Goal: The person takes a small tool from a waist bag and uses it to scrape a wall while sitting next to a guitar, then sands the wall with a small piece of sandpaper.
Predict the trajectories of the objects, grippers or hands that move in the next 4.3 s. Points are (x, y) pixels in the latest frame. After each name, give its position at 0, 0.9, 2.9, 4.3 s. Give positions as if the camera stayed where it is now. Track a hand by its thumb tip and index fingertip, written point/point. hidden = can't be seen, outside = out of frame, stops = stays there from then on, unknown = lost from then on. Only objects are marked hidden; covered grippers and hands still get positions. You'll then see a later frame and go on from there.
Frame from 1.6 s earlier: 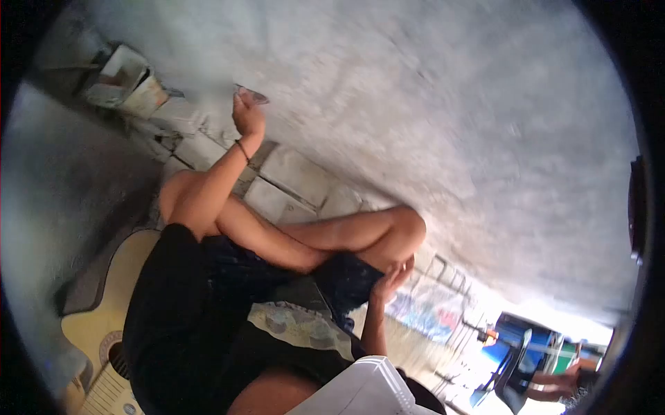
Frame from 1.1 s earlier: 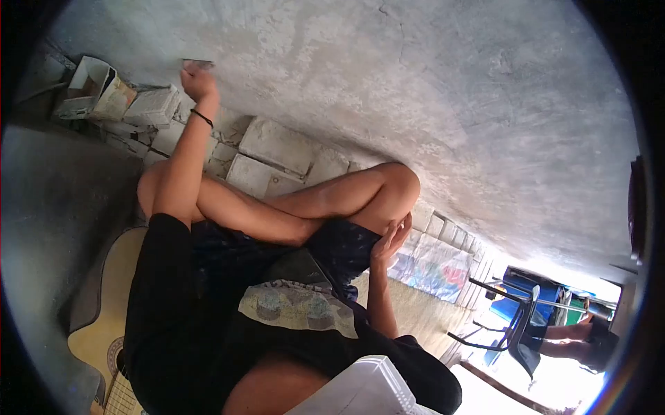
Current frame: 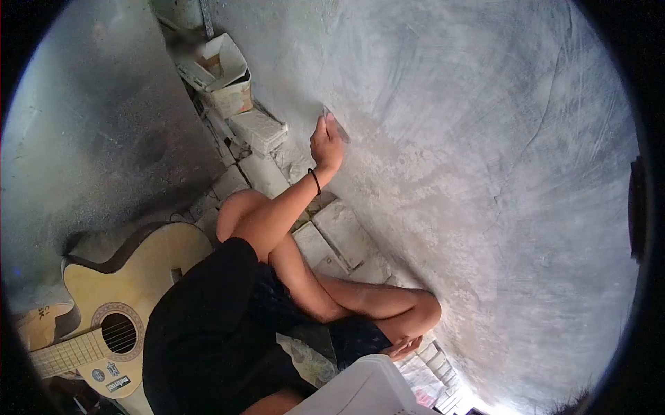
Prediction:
small metal scraper: (336, 127) (350, 135) (329, 92) (317, 83)
left hand: (337, 121)/(336, 130) (342, 118)/(342, 127) (324, 82)/(327, 94) (308, 70)/(311, 76)
right hand: (412, 341)/(422, 334) (410, 341)/(420, 334) (368, 270)/(385, 256) (259, 239)/(261, 233)

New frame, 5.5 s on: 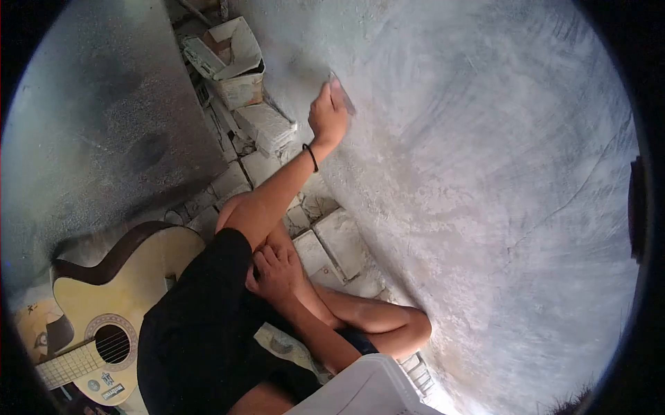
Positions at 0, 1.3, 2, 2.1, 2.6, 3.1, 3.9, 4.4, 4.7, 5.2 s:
small metal scraper: (341, 94) (338, 99) (322, 84) (338, 104) (330, 95) (341, 103) (341, 112) (341, 110) (342, 111) (335, 110)
left hand: (335, 81)/(334, 88) (328, 81)/(327, 86) (323, 77)/(322, 80) (328, 90)/(327, 90) (325, 87)/(326, 91) (335, 92)/(335, 107) (345, 114)/(335, 111) stops

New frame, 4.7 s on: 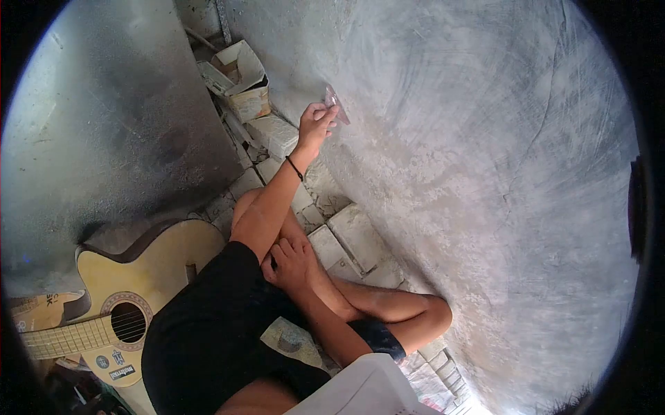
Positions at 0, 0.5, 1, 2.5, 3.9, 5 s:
small metal scraper: (336, 106) (331, 107) (324, 104) (333, 109) (331, 105) (321, 92)
left hand: (338, 107)/(329, 108) (335, 108)/(327, 109) (330, 106)/(324, 108) (332, 102)/(328, 111) (331, 101)/(329, 104) (320, 84)/(319, 91)

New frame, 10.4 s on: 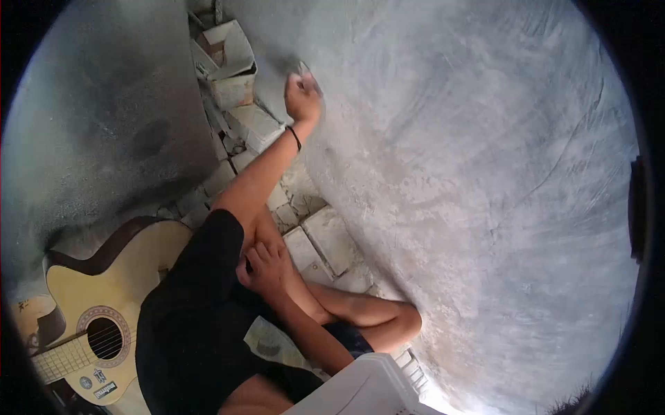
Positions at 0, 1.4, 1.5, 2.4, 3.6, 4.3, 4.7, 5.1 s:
small metal scraper: (309, 81) (318, 103) (318, 102) (309, 86) (319, 91) (319, 91) (307, 86) (317, 94)
left hand: (313, 78)/(309, 90) (317, 95)/(312, 99) (317, 92)/(314, 98) (312, 81)/(311, 87) (315, 77)/(313, 82) (313, 81)/(313, 87) (307, 79)/(307, 85) (315, 83)/(313, 87)

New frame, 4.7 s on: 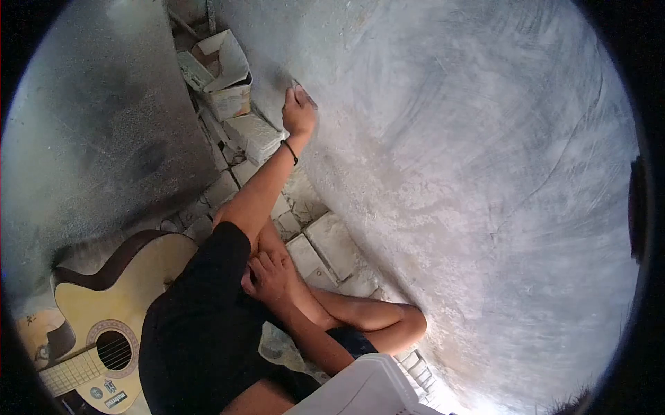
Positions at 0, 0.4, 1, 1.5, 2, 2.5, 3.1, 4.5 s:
small metal scraper: (302, 94) (312, 102) (301, 91) (307, 98) (311, 107) (303, 98) (309, 107) (304, 101)
left hand: (302, 88)/(302, 93) (310, 91)/(308, 95) (302, 86)/(302, 89) (304, 90)/(304, 95) (305, 95)/(306, 102) (300, 88)/(301, 92) (303, 96)/(303, 101) (307, 102)/(304, 104)

